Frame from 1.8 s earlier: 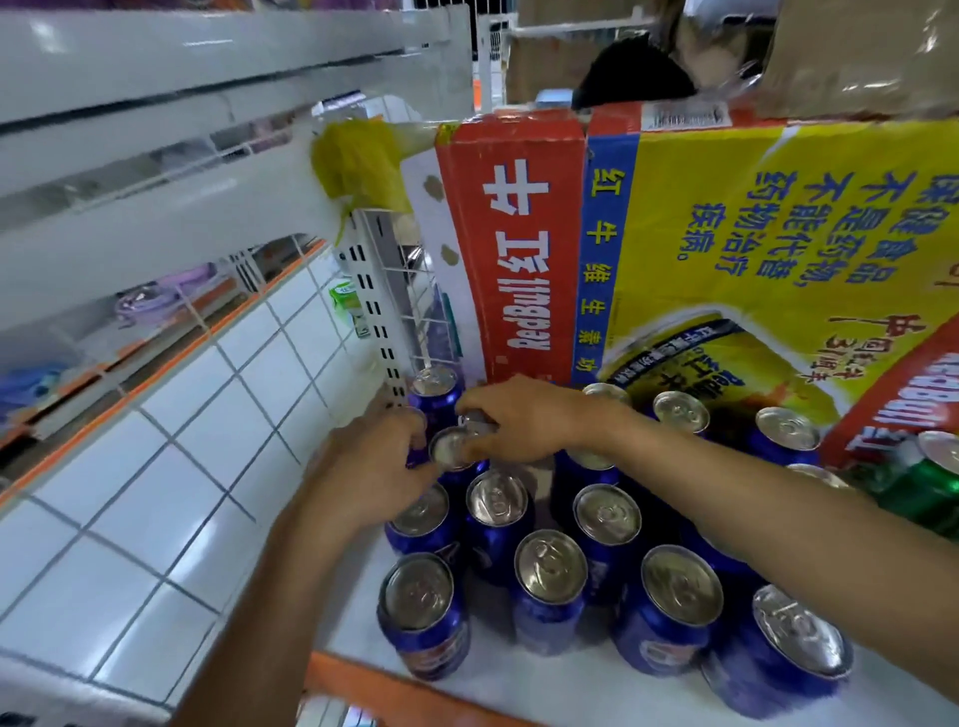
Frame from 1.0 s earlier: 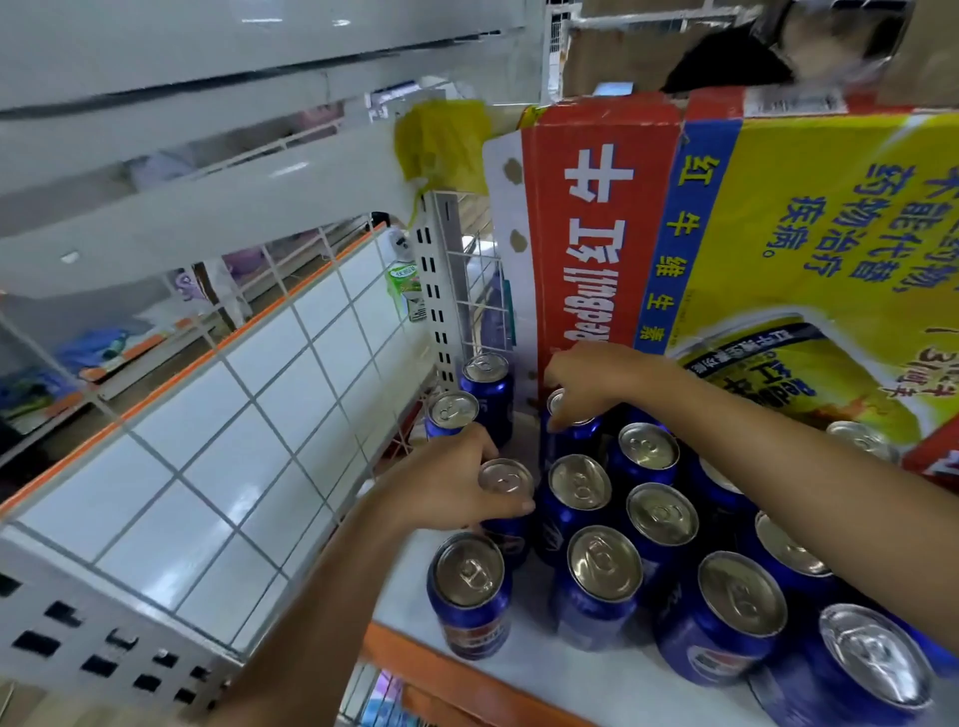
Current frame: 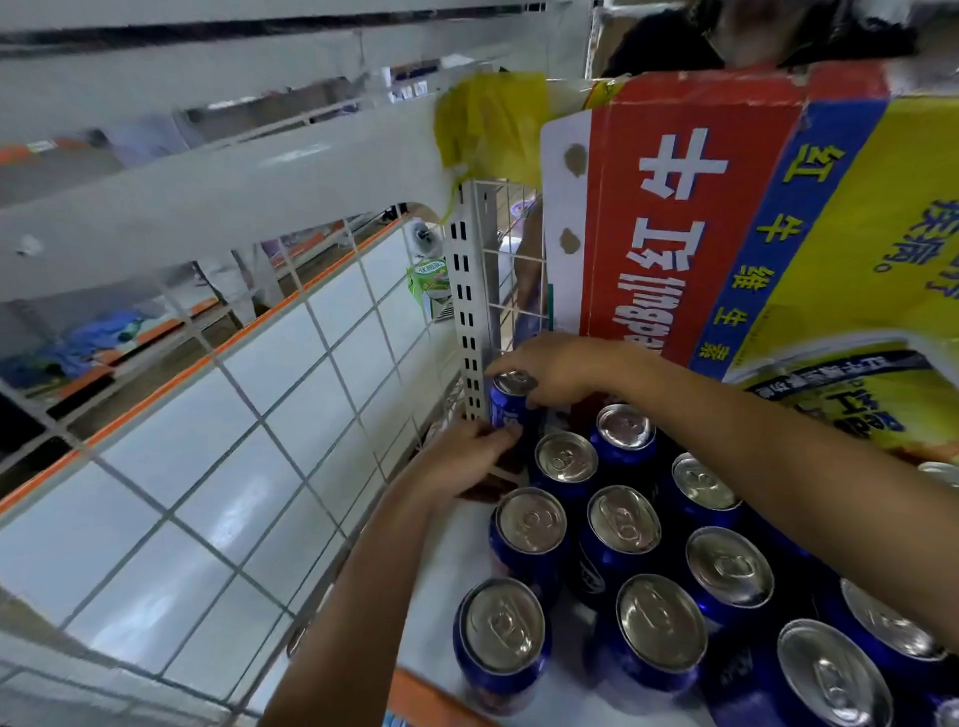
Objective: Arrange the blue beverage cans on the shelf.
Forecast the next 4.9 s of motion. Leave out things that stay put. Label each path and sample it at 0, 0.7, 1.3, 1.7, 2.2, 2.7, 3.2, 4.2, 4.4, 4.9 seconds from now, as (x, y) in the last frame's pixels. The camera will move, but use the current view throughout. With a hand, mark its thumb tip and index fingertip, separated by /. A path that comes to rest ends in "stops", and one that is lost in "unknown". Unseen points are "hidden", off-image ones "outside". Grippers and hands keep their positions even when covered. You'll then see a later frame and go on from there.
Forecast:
blue Pepsi can: (565, 471) (565, 471) (565, 471) (565, 471) (565, 471) (565, 471) (553, 463) (500, 451) stops
left hand: (524, 428)/(520, 445) (536, 454)/(509, 414) (530, 445)/(513, 406) (537, 442)/(521, 402) (533, 444)/(518, 398) (486, 433)/(467, 397) (503, 507)/(500, 470) (502, 499)/(485, 446) (500, 499)/(483, 446) (503, 499)/(491, 448)
right hand: (524, 402)/(489, 375) (505, 388)/(521, 374) (533, 404)/(531, 364) (533, 401)/(530, 364) (538, 404)/(526, 363) (543, 411)/(517, 367) (547, 475)/(509, 427) (509, 439)/(480, 400) (510, 440)/(481, 401) (522, 439)/(488, 403)

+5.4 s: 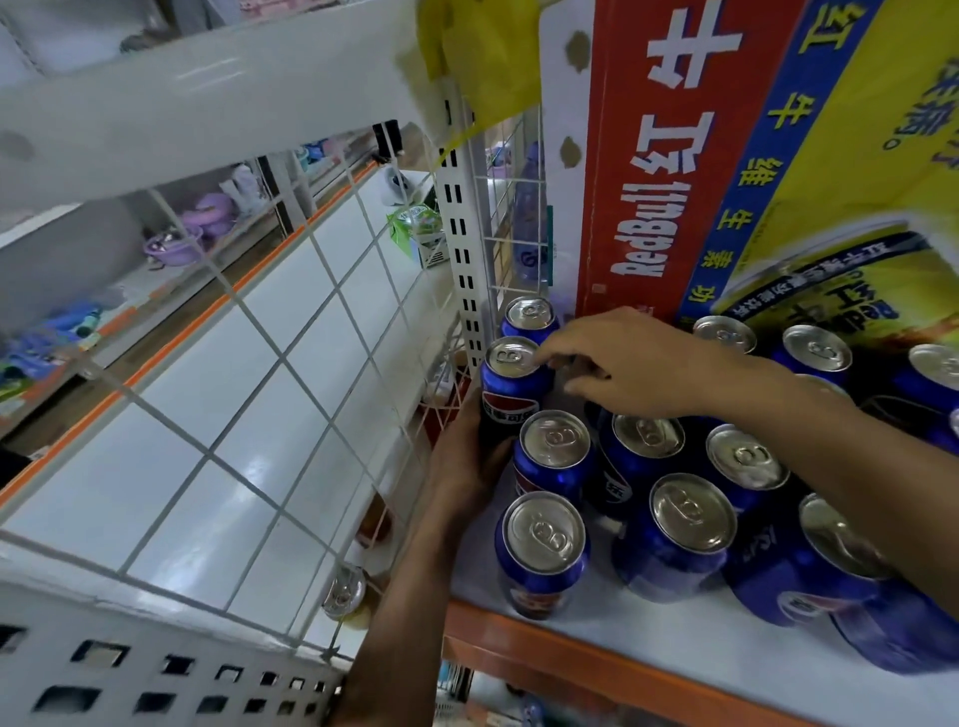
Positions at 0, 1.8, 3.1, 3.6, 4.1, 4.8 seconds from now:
blue Pepsi can: (553, 456) (498, 442) (495, 444) (491, 443) (498, 440) (498, 440)
blue Pepsi can: (541, 552) (541, 552) (541, 552) (541, 552) (529, 555) (459, 500)
left hand: (530, 429)/(512, 375) (503, 488)/(480, 434) (512, 491)/(476, 440) (510, 487)/(461, 431) (490, 595)/(510, 522) (499, 559)/(440, 488)
right hand: (554, 383)/(515, 352) (541, 432)/(488, 396) (545, 434)/(493, 399) (549, 461)/(491, 410) (536, 596)/(482, 512) (537, 449)/(489, 415)

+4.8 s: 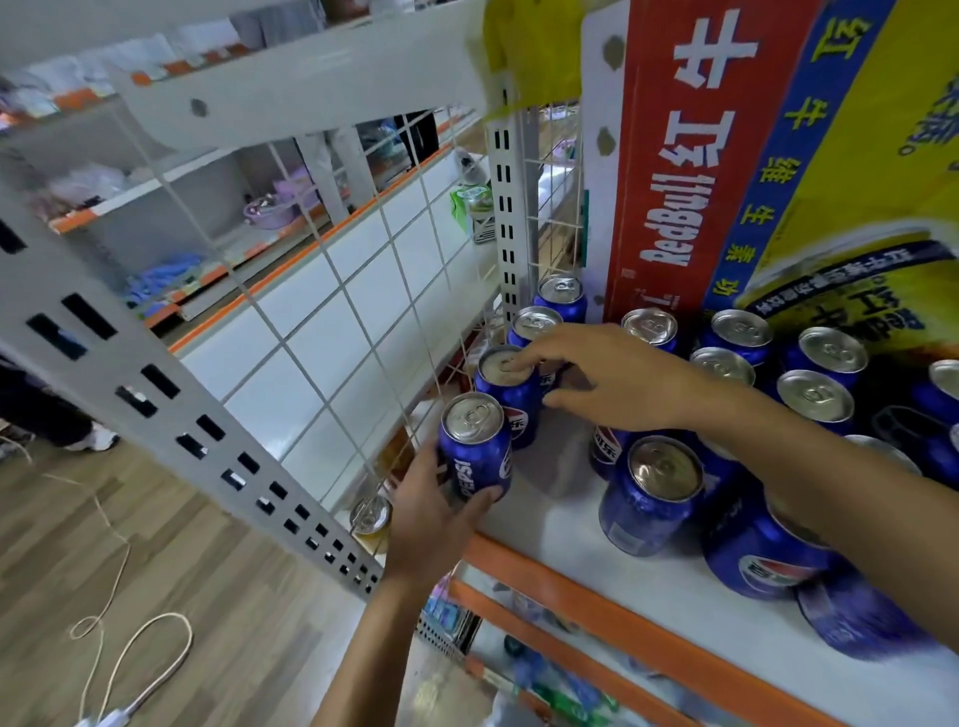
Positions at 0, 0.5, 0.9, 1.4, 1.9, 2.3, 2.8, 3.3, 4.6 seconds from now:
blue Pepsi can: (649, 330) (649, 330) (639, 341) (620, 341) (610, 340) (605, 338) (606, 337) (606, 336) (617, 305)
blue Pepsi can: (611, 447) (611, 447) (611, 447) (611, 447) (611, 447) (611, 447) (611, 447) (611, 447) (595, 384)
left hand: (497, 490)/(457, 425) (503, 409)/(450, 351) (554, 305)/(570, 274) (576, 295)/(595, 272) (565, 297)/(591, 271) (579, 304)/(591, 272) (578, 304)/(590, 270) (581, 304)/(590, 268) (553, 334)/(550, 311)
right hand: (538, 395)/(502, 361) (595, 337)/(571, 307) (623, 346)/(629, 300) (618, 347)/(602, 296) (616, 329)/(606, 297) (623, 329)/(594, 289) (624, 319)/(598, 290) (623, 322)/(605, 291) (600, 369)/(570, 318)

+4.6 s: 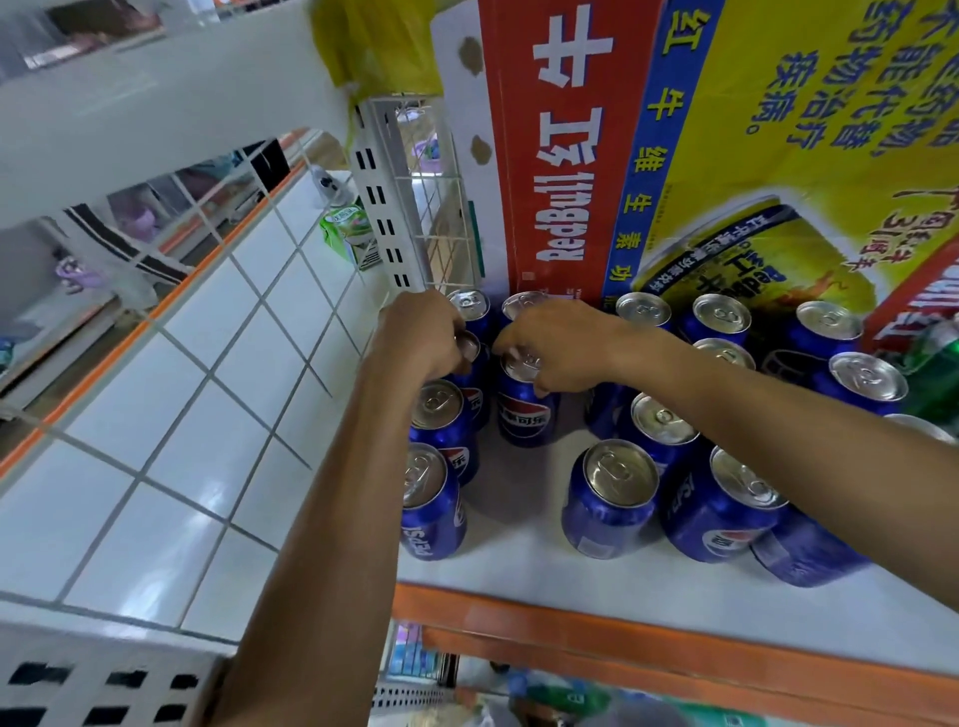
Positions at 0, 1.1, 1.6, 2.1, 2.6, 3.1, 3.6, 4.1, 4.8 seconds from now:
blue Pepsi can: (526, 397) (519, 393) (520, 393) (523, 372) stops
blue Pepsi can: (610, 498) (610, 498) (610, 498) (608, 498) (574, 488) (548, 480) (518, 470) (511, 450) (509, 445)
left hand: (471, 356)/(461, 331) (471, 356)/(463, 334) (474, 364)/(470, 336) (462, 403)/(468, 378) (461, 413)/(466, 375) stops
right hand: (527, 382)/(484, 336) (527, 359)/(478, 347) (543, 370)/(476, 354) (582, 470)/(543, 424) (584, 487)/(536, 433) (527, 504)/(534, 431) (532, 480)/(493, 405) (528, 461)/(498, 393) (529, 456)/(499, 388)

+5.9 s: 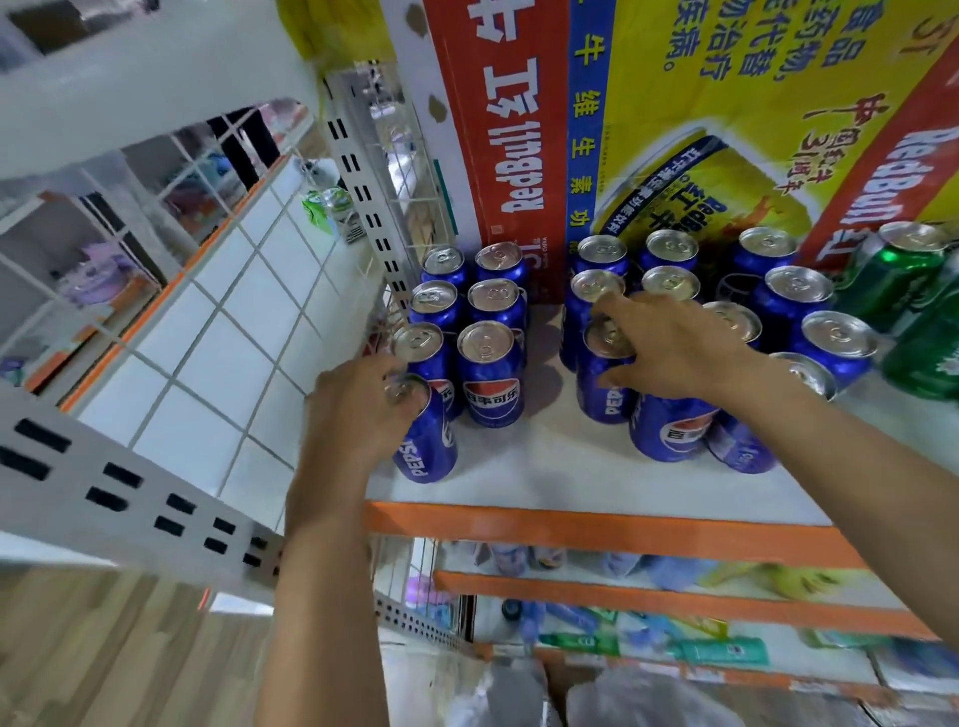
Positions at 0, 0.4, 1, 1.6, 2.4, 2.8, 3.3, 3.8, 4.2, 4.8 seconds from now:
blue Pepsi can: (421, 430) (417, 435) (414, 436) (425, 437) (440, 439) stops
blue Pepsi can: (607, 370) (514, 436) (479, 431) stops
blue Pepsi can: (599, 256) (599, 256) (599, 256) (596, 257) (584, 263) (585, 261) (579, 268) (555, 278) stops
blue Pepsi can: (592, 300) (592, 300) (592, 300) (592, 300) (592, 300) (592, 300) (592, 300) (592, 300) (592, 300) (598, 325)
left hand: (422, 382)/(411, 362) (431, 391)/(407, 369) (428, 384)/(408, 369) (523, 247)/(515, 225) (501, 258)/(517, 247) (498, 260)/(517, 251) (510, 264)/(518, 244) (510, 261)/(514, 247) (502, 259)/(514, 242) (508, 264)/(518, 247)
right hand: (597, 378)/(594, 302) (506, 453)/(487, 366) (460, 455)/(463, 365) (592, 241)/(597, 230) (585, 264)/(593, 251) (592, 254)/(594, 251) (575, 264)/(571, 239) (558, 268)/(529, 243) (547, 268)/(546, 250) (562, 306)/(575, 275)

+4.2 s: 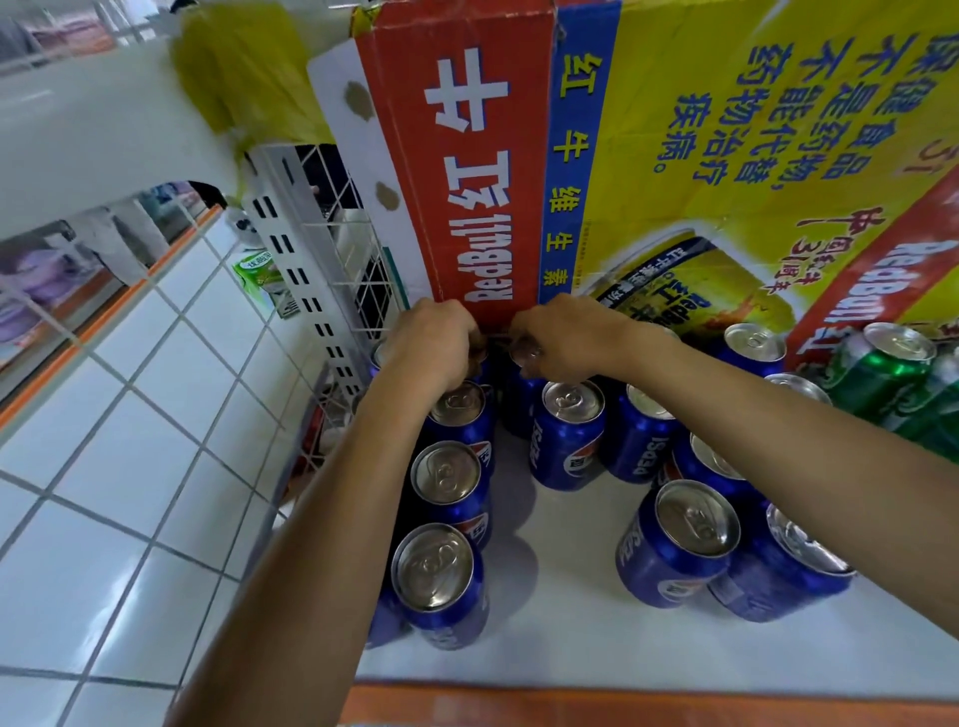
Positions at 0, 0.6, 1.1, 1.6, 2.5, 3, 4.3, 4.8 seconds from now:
blue Pepsi can: (523, 382) (529, 383) (524, 387) (523, 381) (521, 383) (525, 380) (529, 351) (529, 351)
blue Pepsi can: (566, 433) (579, 441) (572, 435) (572, 435) (572, 435) (572, 435) (530, 436) (529, 436)
left hand: (466, 352)/(479, 330) (473, 356)/(484, 334) (471, 359)/(485, 336) (467, 352)/(480, 331) (458, 354)/(473, 337) (463, 356)/(479, 341) (477, 418)/(474, 384) (476, 416)/(475, 384)
right hand: (518, 366)/(516, 341) (537, 417)/(550, 374) (522, 381)/(512, 339) (509, 372)/(506, 335) (510, 359)/(519, 328) (510, 368)/(530, 322) (514, 415)/(510, 387) (508, 417)/(515, 382)

